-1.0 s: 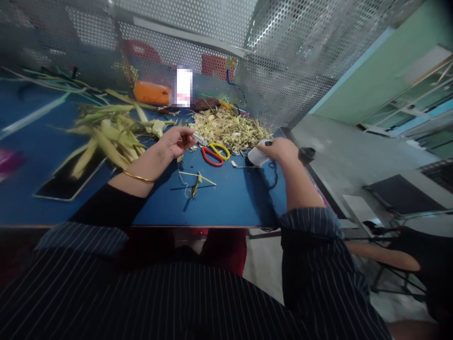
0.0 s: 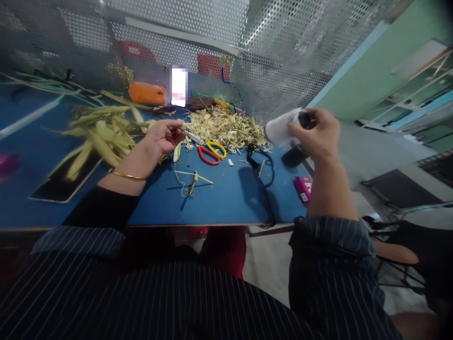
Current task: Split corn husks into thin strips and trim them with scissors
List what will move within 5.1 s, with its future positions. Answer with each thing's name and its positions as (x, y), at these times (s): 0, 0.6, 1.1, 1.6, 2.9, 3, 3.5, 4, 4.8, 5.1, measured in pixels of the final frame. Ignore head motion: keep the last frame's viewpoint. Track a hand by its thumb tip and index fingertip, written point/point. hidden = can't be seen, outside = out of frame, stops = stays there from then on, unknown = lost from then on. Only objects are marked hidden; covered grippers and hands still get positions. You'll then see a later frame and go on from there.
white thread spool: (286, 127) (271, 164) stops
red and yellow scissors: (207, 149) (207, 149) (203, 149) (228, 177) (227, 167) (227, 168) (238, 169) stops
small folded corn husk piece: (183, 127) (184, 130) (180, 131) (182, 131) (179, 137) (180, 140) (193, 154) (195, 153) (194, 149) (199, 151)
left hand: (183, 123)/(175, 122) (185, 131)/(180, 127) (180, 128)/(173, 127) (181, 129)/(174, 127) (180, 134)/(174, 132) (180, 137)/(174, 135) (192, 151)/(190, 152) (196, 151)/(193, 153) (197, 149)/(193, 150) (201, 150)/(197, 151)
right hand: (291, 126)/(298, 114) (276, 164)/(275, 151) (214, 155)/(213, 150) (236, 186)/(234, 168) (229, 171)/(233, 165) (225, 168)/(228, 164) (188, 157)/(188, 155) (201, 147)/(202, 149) (240, 133)/(237, 134) (201, 149)/(202, 152)

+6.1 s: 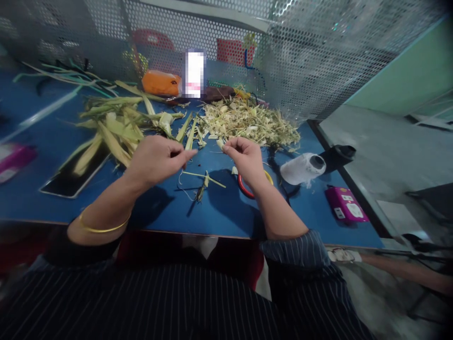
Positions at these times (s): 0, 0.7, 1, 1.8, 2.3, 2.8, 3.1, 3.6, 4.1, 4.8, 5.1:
cross-shaped corn husk figure: (205, 181) (207, 164) (204, 156) (197, 157) (203, 164) (205, 164) (200, 161) (208, 166) stops
small folded corn husk piece: (221, 144) (213, 149) (228, 140) (205, 160) (205, 164) (207, 165) hidden hidden hidden hidden hidden
right hand: (225, 147)/(225, 152) (217, 152)/(219, 155) (232, 144)/(234, 148) (212, 162)/(215, 165) (211, 164)/(212, 168) (212, 164)/(214, 164) (207, 173)/(198, 178) (209, 163)/(217, 168) (210, 158)/(217, 161) (211, 158)/(221, 157) (210, 158)/(220, 158)

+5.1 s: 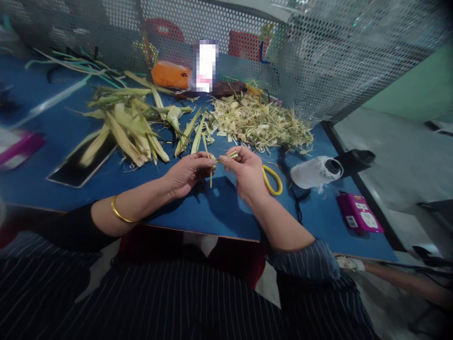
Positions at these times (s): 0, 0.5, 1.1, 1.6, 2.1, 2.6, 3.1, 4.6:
cross-shaped corn husk figure: (214, 161) (217, 163) (204, 151) (206, 153) (204, 149) (224, 143) (211, 145) (211, 130)
left hand: (218, 162)/(214, 162) (219, 163)/(214, 168) (206, 149)/(203, 153) (210, 152)/(207, 158) (208, 146)/(205, 154) (230, 140)/(229, 145) (219, 138)/(216, 142) (219, 128)/(217, 129)
right hand: (219, 156)/(229, 156) (223, 156)/(229, 158) (271, 140)/(268, 141) (253, 148)/(250, 150) (267, 132)/(268, 136) (236, 141)/(240, 145) (243, 132)/(249, 135) (245, 135)/(246, 141)

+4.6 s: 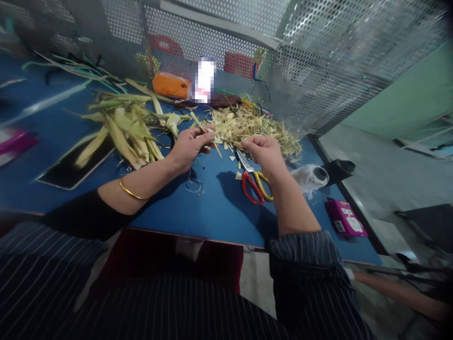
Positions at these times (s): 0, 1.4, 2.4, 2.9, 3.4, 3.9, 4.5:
cross-shaped corn husk figure: (210, 136) (218, 141) (216, 157) (223, 169) (213, 149) (222, 156) (218, 166)
left hand: (218, 134)/(216, 136) (222, 140)/(221, 142) (222, 158)/(218, 158) (229, 170)/(226, 170) (216, 148)/(214, 153) (226, 160)/(222, 156) (223, 170)/(219, 167)
right hand: (242, 142)/(242, 148) (240, 146)/(240, 154) (230, 153)/(230, 159) (225, 153)/(230, 158) (220, 157)/(217, 161) (222, 157)/(226, 161) (227, 153)/(230, 160)

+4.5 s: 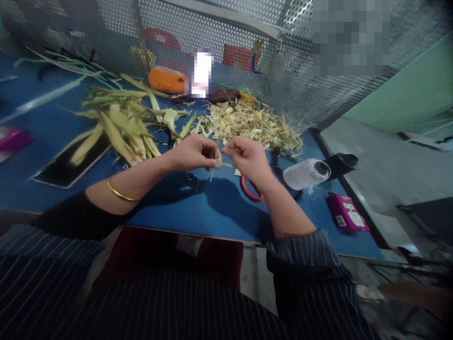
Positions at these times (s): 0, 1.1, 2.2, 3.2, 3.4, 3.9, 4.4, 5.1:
cross-shaped corn husk figure: (216, 162) (214, 149) (212, 146) (213, 149) (214, 159) (212, 147) (216, 150) (218, 157)
left hand: (221, 166)/(217, 163) (221, 150)/(213, 144) (213, 147)/(210, 144) (214, 150)/(210, 150) (217, 164)/(213, 162) (213, 148)/(209, 146) (220, 152)/(215, 148) (222, 161)/(218, 157)
right hand: (225, 149)/(227, 156) (217, 151)/(221, 158) (216, 155)/(217, 163) (216, 153)/(219, 164) (221, 151)/(224, 159) (217, 152)/(218, 161) (221, 150)/(224, 156) (219, 153)/(224, 159)

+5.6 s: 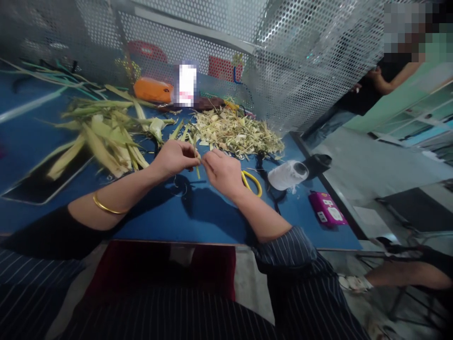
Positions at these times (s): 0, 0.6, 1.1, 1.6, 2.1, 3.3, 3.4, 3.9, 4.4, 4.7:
right hand: (204, 159)/(205, 167) (202, 161)/(208, 165) (208, 157)/(210, 165) (204, 159)/(206, 163) (206, 160)/(207, 165) (203, 157)/(207, 163) (209, 151)/(209, 158) (207, 157)/(206, 147) (210, 156)/(209, 159) (237, 151)/(235, 143)

